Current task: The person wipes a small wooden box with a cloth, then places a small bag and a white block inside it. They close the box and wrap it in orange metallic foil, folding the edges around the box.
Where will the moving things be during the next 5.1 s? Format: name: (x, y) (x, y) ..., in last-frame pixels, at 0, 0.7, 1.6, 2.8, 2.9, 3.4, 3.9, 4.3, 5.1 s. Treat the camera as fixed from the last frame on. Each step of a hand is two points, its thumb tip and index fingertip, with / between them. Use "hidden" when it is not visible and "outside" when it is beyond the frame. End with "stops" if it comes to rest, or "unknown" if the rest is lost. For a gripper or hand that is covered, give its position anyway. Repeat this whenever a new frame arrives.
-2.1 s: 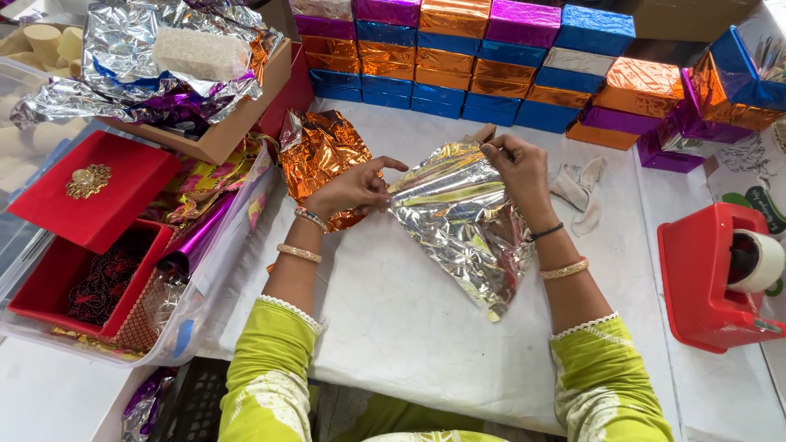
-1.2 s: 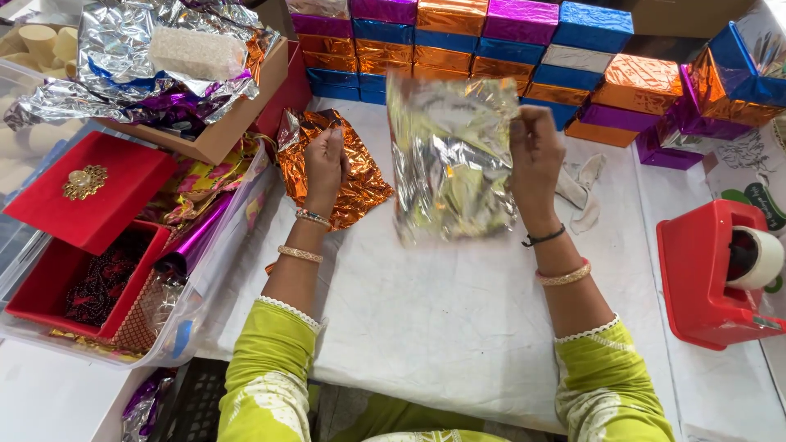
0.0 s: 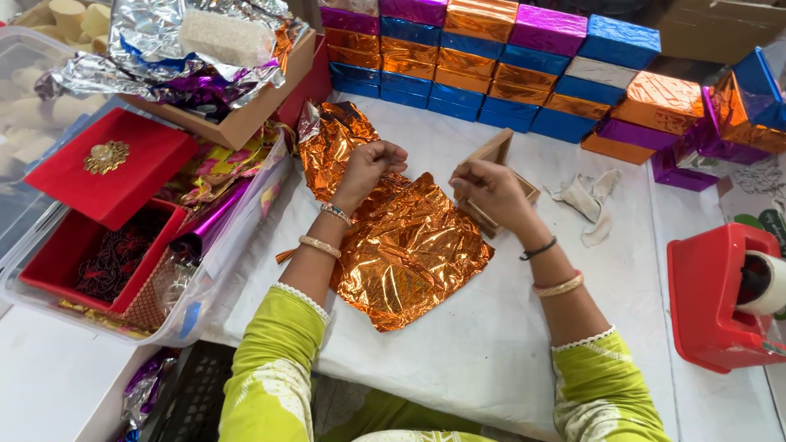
dark red beaded string: hidden hidden hidden (414, 193) (427, 199) (469, 180) (468, 181) (471, 179) (470, 174)
yellow fabric with pink flowers: (221, 168) (221, 168) (221, 168) (221, 168) (221, 168) (221, 168) (221, 168) (240, 147) (228, 148)
left hand: (392, 160)/(403, 154) (413, 174)/(414, 153) (112, 258)/(105, 246) (402, 158)/(390, 150) (421, 196)/(415, 186) (219, 162)/(220, 164) (221, 159)/(224, 157) (229, 173)/(232, 162) (193, 219)/(216, 207)
right hand: (452, 184)/(456, 181) (425, 179)/(427, 167) (442, 243)/(427, 227) (442, 158)/(385, 176) (444, 150)/(408, 173) (466, 143)/(456, 144) stops

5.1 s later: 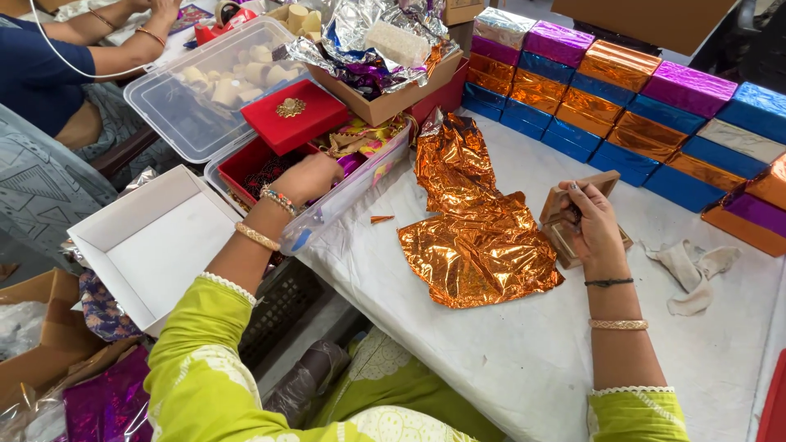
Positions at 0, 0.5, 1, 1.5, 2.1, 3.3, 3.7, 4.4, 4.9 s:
left hand: (325, 184)/(343, 181) (333, 151)/(341, 134) (338, 138)/(337, 136) (350, 154)/(352, 151) (343, 148)/(344, 145) (342, 134)/(342, 134) (338, 121)/(336, 120) (341, 127)/(343, 119) (363, 130)/(354, 124)

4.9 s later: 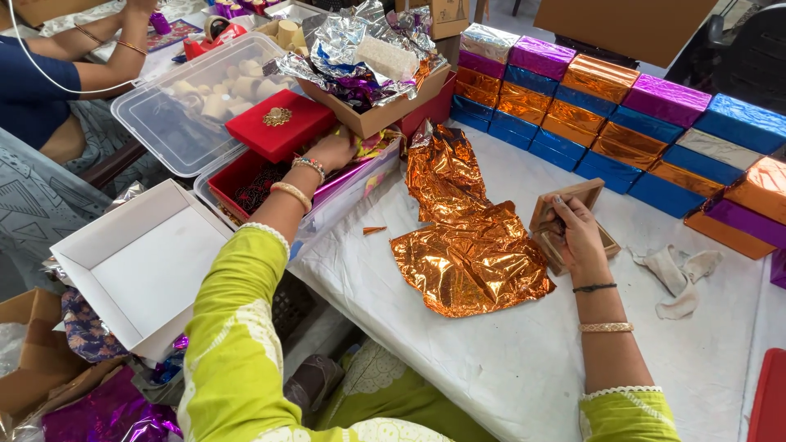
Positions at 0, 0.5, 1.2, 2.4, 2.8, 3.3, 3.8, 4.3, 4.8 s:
green and gold drawstring pouch: hidden hidden hidden (364, 147) (383, 145) (525, 223) (555, 194) (548, 189) (542, 249)
yellow fabric with pink flowers: (371, 145) (375, 143) (357, 153) stops
left hand: (353, 140)/(345, 135) (357, 158)/(346, 158) (386, 144)/(377, 131) (358, 152)/(362, 150) (359, 135)/(365, 134) (524, 201)/(534, 194) (548, 198)/(553, 169) (531, 179)/(519, 147) (556, 228)/(569, 202)
right hand: (558, 198)/(551, 200) (557, 199)/(549, 200) (557, 202)/(549, 201) (553, 200)/(547, 201) (561, 197)/(550, 201) (532, 209)/(527, 199) (607, 200)/(598, 198) (576, 209)/(570, 216) (569, 220)/(564, 223)

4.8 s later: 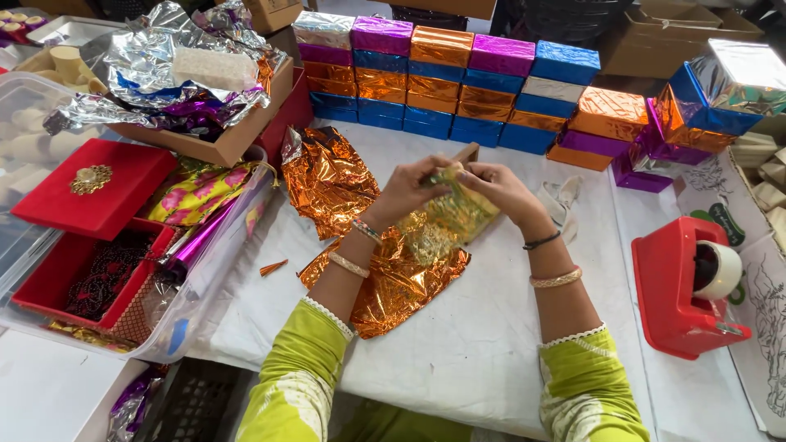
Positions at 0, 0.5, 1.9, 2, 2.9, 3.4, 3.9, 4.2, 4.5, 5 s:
green and gold drawstring pouch: (445, 215) (444, 219) (446, 223) (445, 222) (443, 192) (435, 194) (435, 196) (450, 178) (482, 170) (486, 177)
left hand: (450, 191)/(453, 164) (451, 193)/(456, 180) (453, 196)/(457, 188) (453, 192)/(456, 184) (404, 160)/(413, 144) (371, 147)/(373, 132) (415, 171)/(418, 163) (421, 170)/(416, 164) (447, 181)/(445, 171) (456, 219)/(465, 206)
right hand: (458, 181)/(455, 184) (458, 198)/(471, 193) (461, 188)/(455, 177) (460, 185)/(457, 175) (483, 176)/(484, 161) (530, 173)/(511, 169) (455, 186)/(461, 162) (476, 169)/(473, 151) (503, 147)/(499, 152) (500, 163)/(493, 164)

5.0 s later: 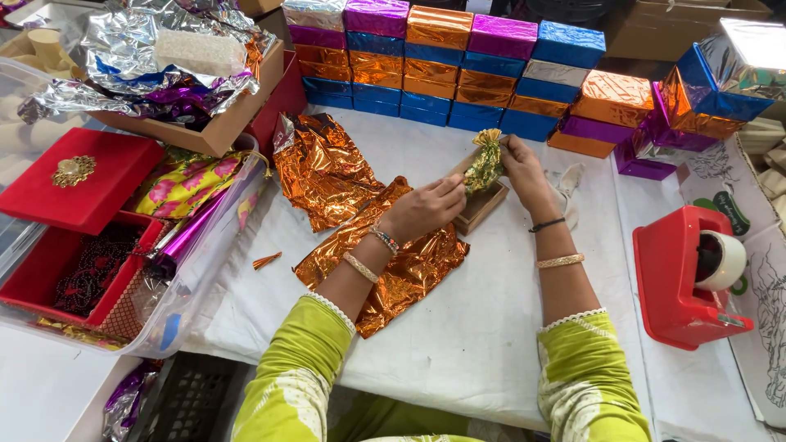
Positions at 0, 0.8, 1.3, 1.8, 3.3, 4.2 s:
green and gold drawstring pouch: (484, 163) (473, 192) (472, 193) (471, 192) (470, 190) (462, 190)
left hand: (453, 207)/(462, 193) (473, 235)/(463, 220) (470, 235)/(462, 224) (472, 234)/(460, 223) (472, 239)/(465, 221) (471, 240)/(471, 212)
right hand: (498, 148)/(491, 149) (489, 187)/(480, 180) (504, 166)/(500, 157) (497, 178)/(492, 174) (487, 190)/(489, 180) (473, 190)/(480, 180)

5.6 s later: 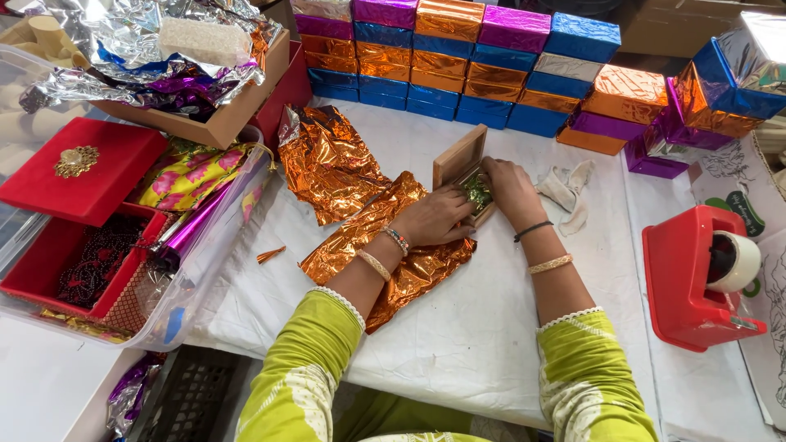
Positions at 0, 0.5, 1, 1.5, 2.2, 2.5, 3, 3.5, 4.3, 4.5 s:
small hinged wooden box: (467, 177) (467, 177) (467, 177) (471, 181) (483, 187) (485, 186) (486, 187) (483, 188) (492, 182) (497, 176)
left hand: (475, 233)/(464, 218) (474, 232)/(466, 214) (478, 229)/(467, 208) (458, 191)/(456, 177) (477, 203)/(474, 171) (478, 201)/(478, 179) (480, 207)/(477, 187) (485, 229)/(481, 202) (475, 216)/(473, 185) (463, 192)/(458, 173)
right hand: (483, 175)/(488, 174) (486, 182)/(482, 178) (479, 198)/(479, 182) (485, 217)/(483, 192) (494, 187)/(491, 178) (514, 170)/(515, 159) (519, 154)/(510, 165) (505, 170)/(509, 169) (505, 160)/(506, 149) (511, 154)/(520, 143)

